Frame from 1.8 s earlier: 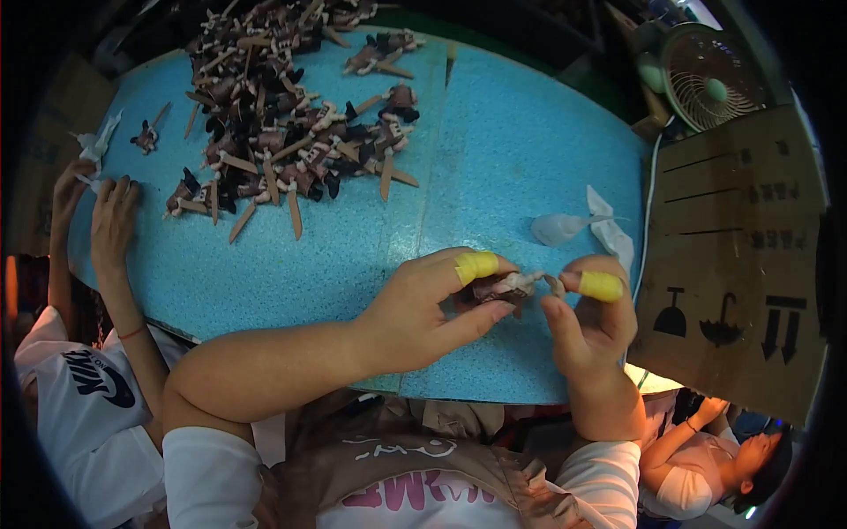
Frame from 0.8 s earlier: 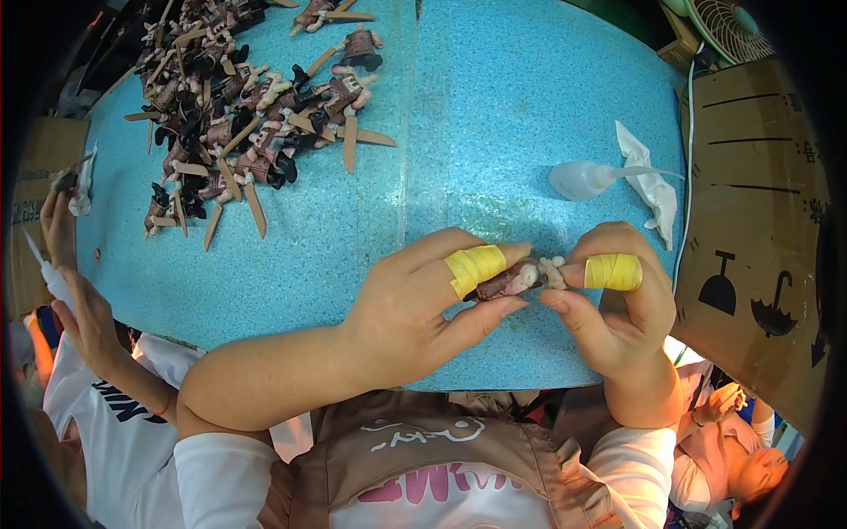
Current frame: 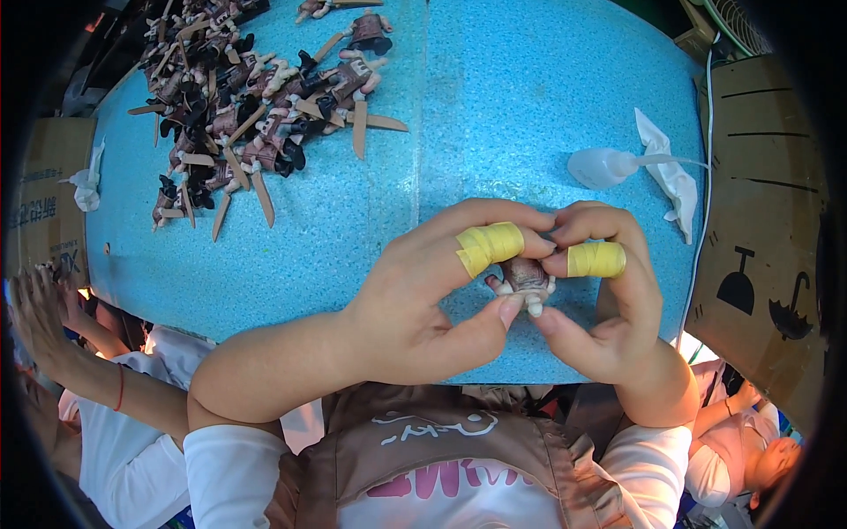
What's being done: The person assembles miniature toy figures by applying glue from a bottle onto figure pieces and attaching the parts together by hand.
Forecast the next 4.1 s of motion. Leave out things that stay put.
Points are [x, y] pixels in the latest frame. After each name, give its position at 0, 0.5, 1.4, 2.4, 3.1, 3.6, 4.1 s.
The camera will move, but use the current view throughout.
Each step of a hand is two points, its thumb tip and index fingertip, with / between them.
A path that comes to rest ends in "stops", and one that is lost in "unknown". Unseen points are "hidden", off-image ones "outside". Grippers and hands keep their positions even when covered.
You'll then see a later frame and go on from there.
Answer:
brown toy figure with sword: [524, 275] [520, 283] [527, 252] [513, 229] hidden hidden hidden
brown toy figure with sword: [351, 77] [351, 77] [351, 77] [351, 77] [421, 80] [503, 185] [507, 207]
translucent glue bottle: [602, 167] [602, 167] [602, 167] [602, 167] [612, 174] [652, 346] [635, 390]
small beige collar piece: [532, 296] [525, 299] [531, 220] hidden hidden hidden hidden
left hand: [507, 303]/[542, 243] [501, 299]/[536, 251] [522, 321]/[513, 205] [524, 247]/[516, 182] [418, 111]/[400, 64] [505, 238]/[495, 145] [492, 246]/[492, 178]
right hand: [538, 308]/[553, 263] [536, 292]/[546, 267] [528, 323]/[550, 215] [607, 321]/[688, 226] [581, 191]/[588, 154] [622, 373]/[672, 291] [592, 400]/[643, 389]

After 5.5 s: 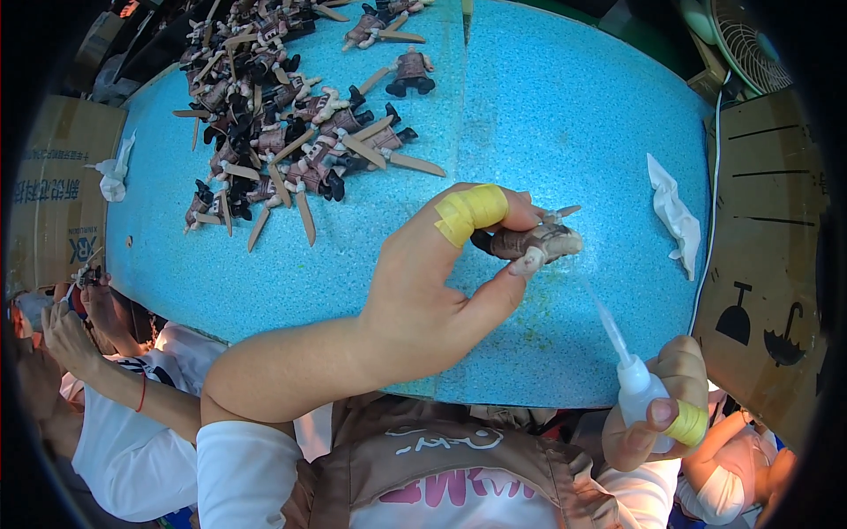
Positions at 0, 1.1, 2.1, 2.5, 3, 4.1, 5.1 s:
brown toy figure with sword: [529, 242] [529, 242] [496, 218] [485, 217] [506, 242] [553, 296] [554, 309]
translucent glue bottle: [643, 397] [649, 381] [590, 191] [616, 214] stops
small beige collar piece: hidden hidden hidden hidden hidden [608, 287] [558, 327]
left hand: [512, 270]/[517, 217] [510, 272]/[514, 220] [480, 238]/[471, 175] [473, 219]/[471, 166] [483, 247]/[484, 192] [556, 329]/[563, 274] [530, 335]/[566, 278]
right hand: [623, 414]/[644, 404] [633, 399]/[647, 385] [575, 213]/[600, 175] [739, 399]/[749, 405] [745, 308]/[742, 304] [598, 297]/[620, 273] [544, 338]/[586, 292]

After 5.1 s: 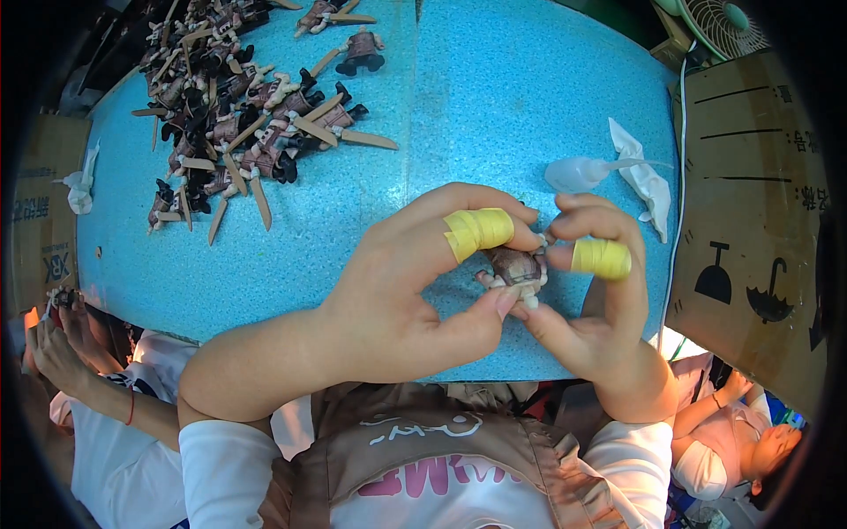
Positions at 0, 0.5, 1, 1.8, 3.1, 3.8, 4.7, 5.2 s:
brown toy figure with sword: [516, 268] [508, 276] [514, 236] [517, 245] [514, 270] [513, 270] [514, 269] [503, 271]
small beige collar piece: [524, 291] [516, 293] [518, 210] [522, 217] [517, 240] [517, 240] [500, 269] [493, 269]
left hand: [495, 301]/[527, 238] [492, 300]/[521, 247] [498, 232]/[499, 189] [515, 325]/[509, 198] [507, 350]/[509, 220] [507, 351]/[508, 217] [511, 311]/[519, 184] [499, 287]/[520, 196]
right hand: [512, 305]/[550, 252] [525, 293]/[541, 252] [506, 293]/[535, 217] [516, 318]/[541, 213] [517, 345]/[536, 242] [516, 345]/[537, 240] [515, 294]/[541, 250] [514, 291]/[539, 252]

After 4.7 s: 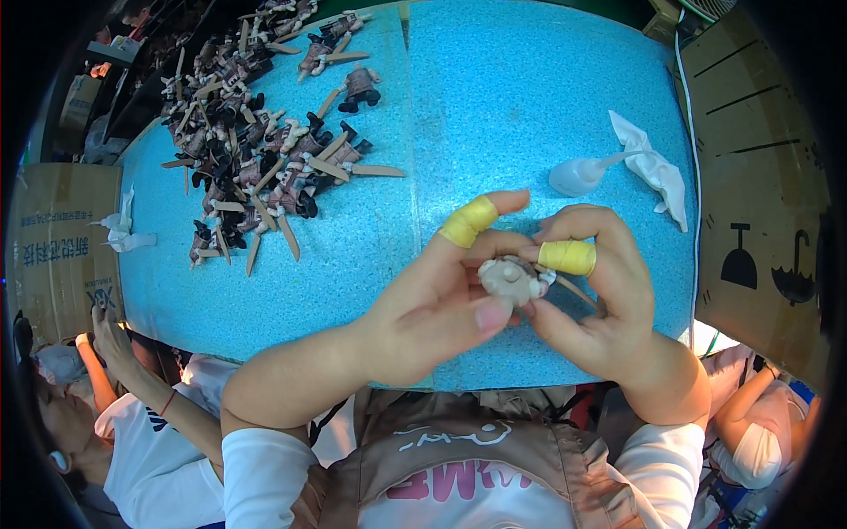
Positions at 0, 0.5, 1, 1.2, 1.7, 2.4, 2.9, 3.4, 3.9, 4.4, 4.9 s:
brown toy figure with sword: [360, 87] [360, 87] [360, 87] [383, 108] [466, 192] [487, 231] [485, 234] [487, 231] [489, 224] [494, 233] [488, 234]
translucent glue bottle: [577, 176] [577, 176] [579, 166] [584, 166] [622, 225] [619, 385] stops
left hand: [513, 319]/[516, 194] [502, 297]/[520, 206] outside [400, 75]/[343, 48] [456, 182]/[474, 166] [495, 262]/[498, 197] [495, 268]/[500, 205] [496, 264]/[502, 205] [487, 260]/[497, 205] [483, 260]/[497, 212] [487, 263]/[494, 205]
right hand: [525, 301]/[541, 257] [526, 299]/[539, 260] [569, 183]/[579, 152] [565, 182]/[571, 152] [606, 254]/[634, 177] [576, 398]/[633, 381] [575, 397]/[616, 392] [569, 403]/[612, 400] [588, 408]/[629, 389] [582, 400]/[626, 393] [584, 392]/[626, 387]

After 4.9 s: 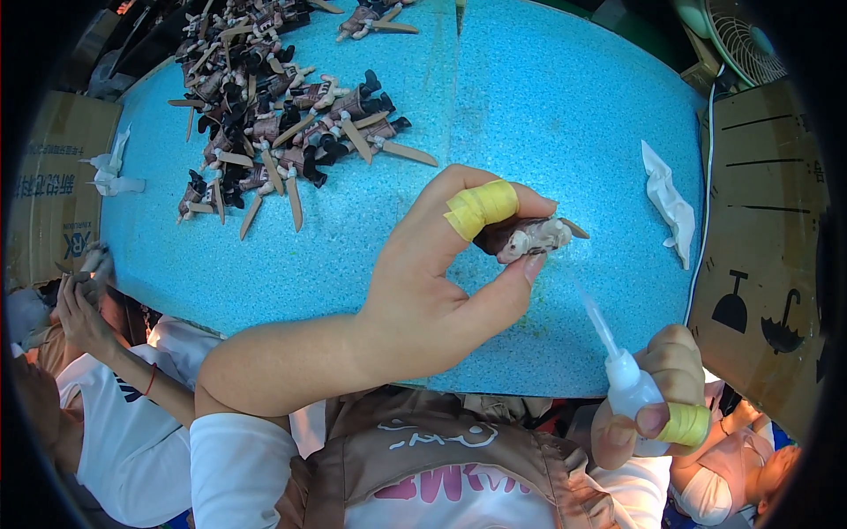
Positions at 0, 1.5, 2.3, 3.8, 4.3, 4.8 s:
brown toy figure with sword: [527, 238] [493, 224] [562, 309] [555, 296] [559, 286] [553, 310]
translucent glue bottle: [635, 398] [599, 191] stops
small beige collar piece: hidden hidden hidden [596, 293] [580, 295] [553, 323]
left hand: [515, 267]/[537, 210] [493, 233]/[505, 204] [543, 327]/[567, 279] [543, 329]/[569, 272] [541, 322]/[573, 266] [524, 324]/[571, 279]
right hand: [596, 407]/[637, 406] [739, 355]/[751, 354] [663, 399]/[692, 396] [579, 326]/[605, 295] [568, 315]/[599, 298] [560, 327]/[575, 297]

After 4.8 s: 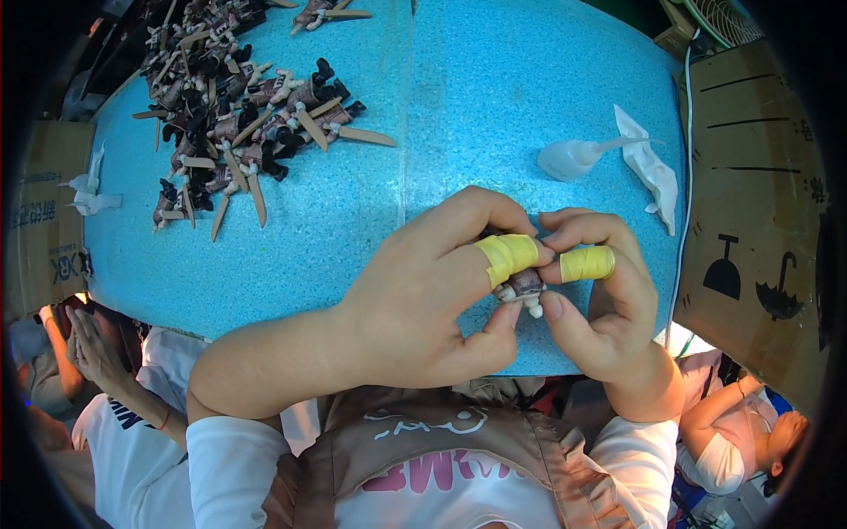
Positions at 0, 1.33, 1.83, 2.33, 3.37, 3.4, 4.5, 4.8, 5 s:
brown toy figure with sword: [523, 284] [528, 244] [539, 254] [541, 271] [530, 276] [528, 276] [517, 274] [504, 248] [492, 226]
crumpled white tissue: [648, 168] [648, 168] [648, 168] [648, 168] [648, 168] [648, 168] [648, 168] [638, 135] [611, 204]
small beige collar piece: [528, 299] [526, 211] [540, 217] [544, 238] [519, 288] [517, 287] [506, 300] [495, 274] [496, 253]
left hand: [497, 302]/[542, 250] [517, 303]/[514, 180] [524, 316]/[522, 193] [510, 350]/[531, 218] [527, 311]/[545, 189] [526, 311]/[545, 192] [511, 323]/[527, 186] [506, 301]/[504, 153] [490, 265]/[494, 147]
right hand: [537, 302]/[549, 270] [518, 309]/[549, 210] [529, 323]/[584, 193] [524, 340]/[562, 226] [533, 300]/[547, 256] [532, 299]/[545, 257] [545, 302]/[585, 238] [637, 186]/[638, 166] [587, 252]/[584, 238]

